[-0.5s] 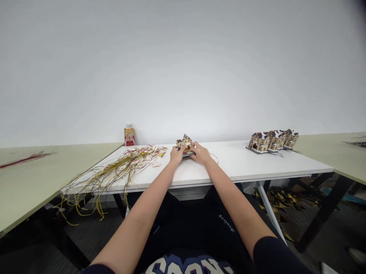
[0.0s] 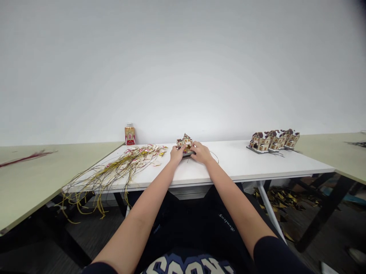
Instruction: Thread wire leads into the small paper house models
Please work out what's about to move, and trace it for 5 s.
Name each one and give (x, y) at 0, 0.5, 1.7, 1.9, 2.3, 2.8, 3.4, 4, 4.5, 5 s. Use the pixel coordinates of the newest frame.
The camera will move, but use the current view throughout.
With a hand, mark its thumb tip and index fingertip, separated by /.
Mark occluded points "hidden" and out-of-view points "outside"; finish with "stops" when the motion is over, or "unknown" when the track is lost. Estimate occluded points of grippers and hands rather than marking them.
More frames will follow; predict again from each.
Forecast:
left hand: (185, 144)/(180, 147) (185, 144)/(180, 147) (184, 148)/(186, 144) (186, 147)/(187, 145) (190, 148)/(191, 148) (190, 149)/(193, 149) (191, 151)/(193, 147) (191, 151)/(193, 147) (192, 151)/(193, 149) (193, 151)/(193, 150)

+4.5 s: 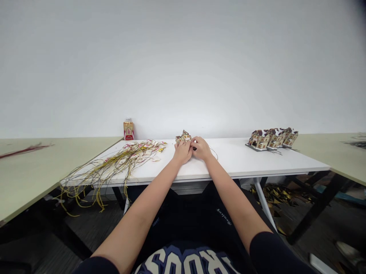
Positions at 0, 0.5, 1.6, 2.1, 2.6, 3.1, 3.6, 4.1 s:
right hand: (193, 147)/(189, 147) (194, 147)/(191, 148) (192, 144)/(194, 146) (200, 134)/(204, 138) (197, 149)/(199, 150) (192, 154)/(193, 142) (193, 145)/(191, 142) (193, 144)/(192, 142)

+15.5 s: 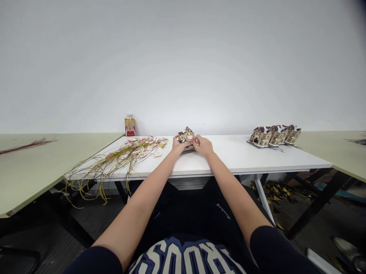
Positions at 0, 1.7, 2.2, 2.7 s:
small paper house model: (186, 139) (182, 134) (98, 118) (23, 160)
thin wire lead with colored tags: (192, 140) (187, 139) (111, 123) (42, 166)
right hand: (194, 142)/(194, 141) (190, 140)/(193, 135) (190, 149)/(190, 148) (192, 149)/(191, 150)

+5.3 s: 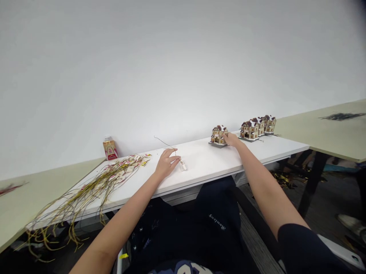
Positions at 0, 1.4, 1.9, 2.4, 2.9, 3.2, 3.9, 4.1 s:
small paper house model: (219, 135) (182, 151) stops
thin wire lead with colored tags: (176, 155) (184, 161) (174, 149) (174, 150) (174, 153) (170, 152) (168, 154) (167, 153)
left hand: (179, 159)/(181, 159) (185, 168)/(188, 167) (171, 147)/(175, 145) (172, 152)/(175, 147) (173, 154)/(176, 149) (170, 152)/(173, 149) (168, 152)/(171, 149) (168, 151)/(170, 149)
right hand: (222, 134)/(225, 136) (179, 136)/(178, 135) (188, 142)/(191, 146) (185, 143)/(187, 146) (184, 150)/(187, 153) (190, 152)/(190, 146) (190, 158)/(189, 150) (189, 156)/(189, 149)

